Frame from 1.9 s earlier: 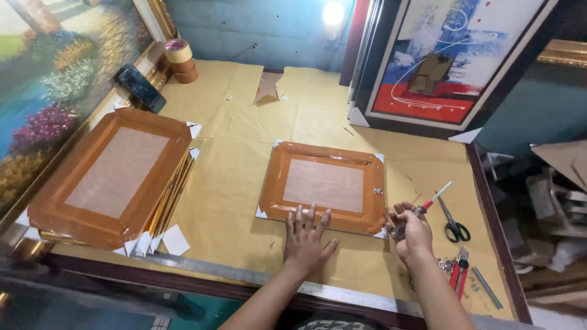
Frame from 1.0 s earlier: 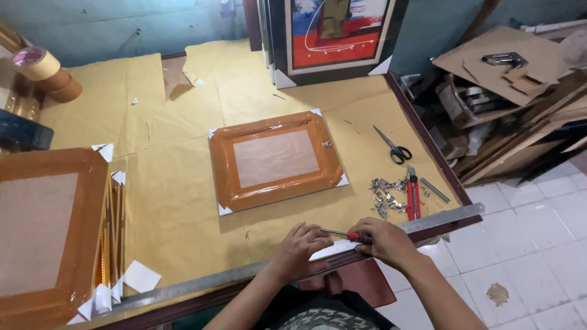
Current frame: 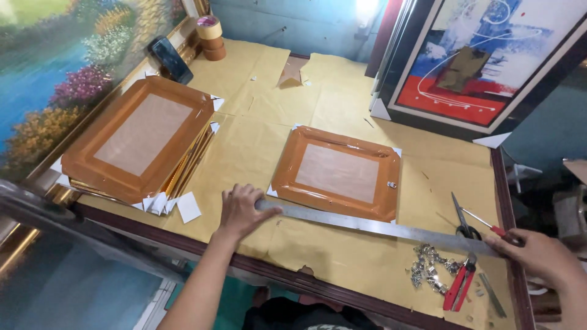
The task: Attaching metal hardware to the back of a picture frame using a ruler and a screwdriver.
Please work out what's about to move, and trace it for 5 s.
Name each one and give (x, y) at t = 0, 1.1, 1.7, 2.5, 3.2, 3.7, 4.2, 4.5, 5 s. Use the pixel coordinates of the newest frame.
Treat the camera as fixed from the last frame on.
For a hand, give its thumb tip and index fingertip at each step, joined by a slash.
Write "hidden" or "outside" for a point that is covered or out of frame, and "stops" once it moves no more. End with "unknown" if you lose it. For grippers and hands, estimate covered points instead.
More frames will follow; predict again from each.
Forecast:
long steel ruler: (413, 235) (421, 216) (427, 216) (435, 222) (436, 226) (428, 222) (424, 220) (423, 220) (419, 217)
screwdriver with red and clear handle: (498, 231) (505, 217) (434, 216) (444, 226) (421, 203) (435, 201) (396, 208) (353, 213) (342, 216)
left hand: (282, 211)/(262, 205) (291, 182)/(266, 182) (291, 180)/(267, 180) (291, 181)/(268, 180) (291, 181)/(269, 181) (289, 181)/(268, 181) stops
right hand: (482, 236)/(506, 240) (493, 220)/(501, 237) (417, 213)/(416, 210) (425, 224)/(427, 220) (421, 204)/(435, 196) (444, 200)/(444, 190) (398, 192)/(383, 191) (334, 202)/(335, 199) (326, 203)/(329, 200)

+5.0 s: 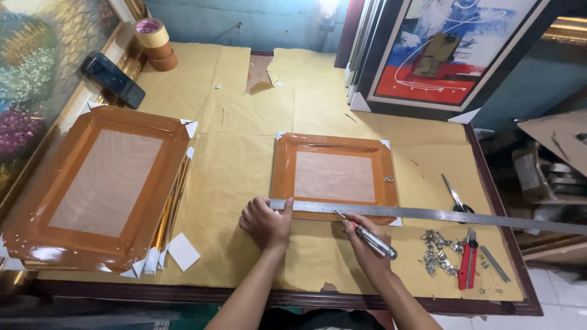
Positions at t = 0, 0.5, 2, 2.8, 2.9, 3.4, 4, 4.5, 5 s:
screwdriver with red and clear handle: (363, 233) (356, 238) (359, 238) (359, 244) (358, 246) (356, 250) (359, 248) stops
right hand: (345, 223)/(344, 217) (337, 229)/(336, 221) (343, 229)/(338, 224) (345, 234)/(339, 226) (344, 236)/(339, 229) (341, 239)/(338, 229) (344, 238)/(341, 227) stops

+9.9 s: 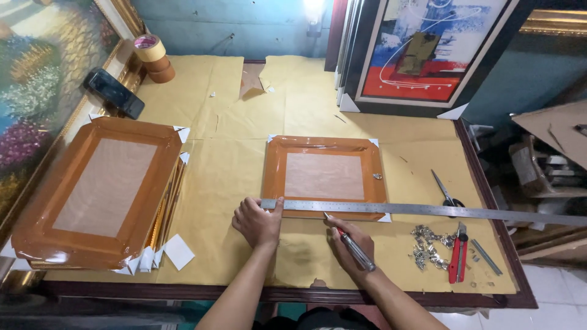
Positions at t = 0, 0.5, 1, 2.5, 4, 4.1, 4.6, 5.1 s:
long steel ruler: (423, 210) (423, 209) (414, 204) (354, 275) stops
screwdriver with red and clear handle: (349, 241) (383, 231) (425, 213) (378, 267) (481, 252) (481, 250) (452, 243) (436, 241)
small metal frame hanger: hidden hidden hidden hidden (444, 243) (445, 243) (418, 238) (399, 239)
left hand: (281, 200)/(259, 205) (282, 200)/(260, 205) (273, 199)/(251, 203) (277, 261)/(266, 238) (440, 247)/(441, 240) (443, 246)/(443, 237) (415, 242)/(413, 240) (396, 243)/(395, 236)
right hand: (334, 229)/(327, 222) (366, 216)/(362, 207) (408, 219)/(413, 208) (365, 263)/(370, 241) (461, 256)/(459, 252) (457, 251)/(456, 247) (430, 256)/(428, 250) (414, 251)/(416, 249)

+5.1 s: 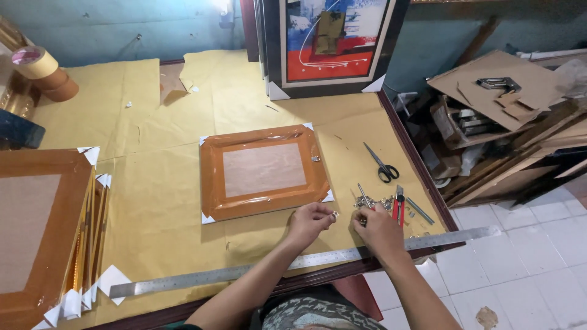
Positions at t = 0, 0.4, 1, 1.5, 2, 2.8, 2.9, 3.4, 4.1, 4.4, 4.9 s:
screwdriver with red and clear handle: (370, 209) (367, 212) (365, 215) (356, 228) (320, 216) (299, 207) (297, 202) (291, 189) (284, 185) stops
small metal frame hanger: (334, 215) (318, 219) (326, 231) (316, 220) (297, 210) (275, 206) (265, 204) stops
left hand: (332, 220)/(331, 213) (314, 224)/(315, 216) (322, 236)/(323, 228) (314, 225)/(314, 219) (297, 215)/(295, 208) (275, 208)/(273, 208) (267, 205)/(264, 206) (259, 204)/(261, 201) stops
right hand: (353, 223)/(355, 221) (349, 221)/(350, 220) (349, 229)/(352, 227) (337, 222)/(337, 215) (301, 216)/(300, 209) (284, 208)/(288, 186) (286, 204)/(293, 185) (307, 198)/(298, 186) (294, 187)/(287, 184) stops

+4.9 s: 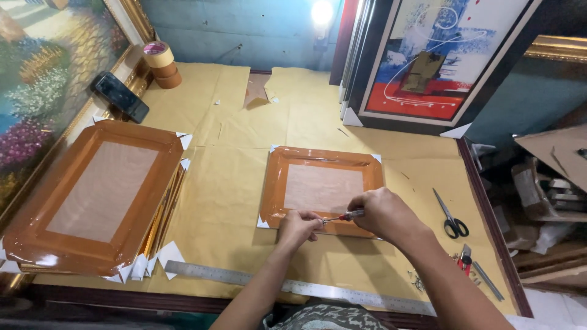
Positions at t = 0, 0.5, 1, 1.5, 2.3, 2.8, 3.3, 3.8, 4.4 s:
screwdriver with red and clear handle: (349, 215) (340, 211) stops
left hand: (320, 224)/(320, 220) (322, 224)/(324, 220) (319, 221)/(323, 219) (319, 221)/(322, 219) (322, 248)/(327, 228) stops
right hand: (360, 217)/(351, 215) (348, 208)/(342, 203) (340, 211)/(339, 201) (339, 208)/(338, 200) (334, 205)/(342, 197) (351, 198)/(336, 209) (365, 198)/(338, 207) (343, 215)/(339, 200) (355, 200)/(337, 208)

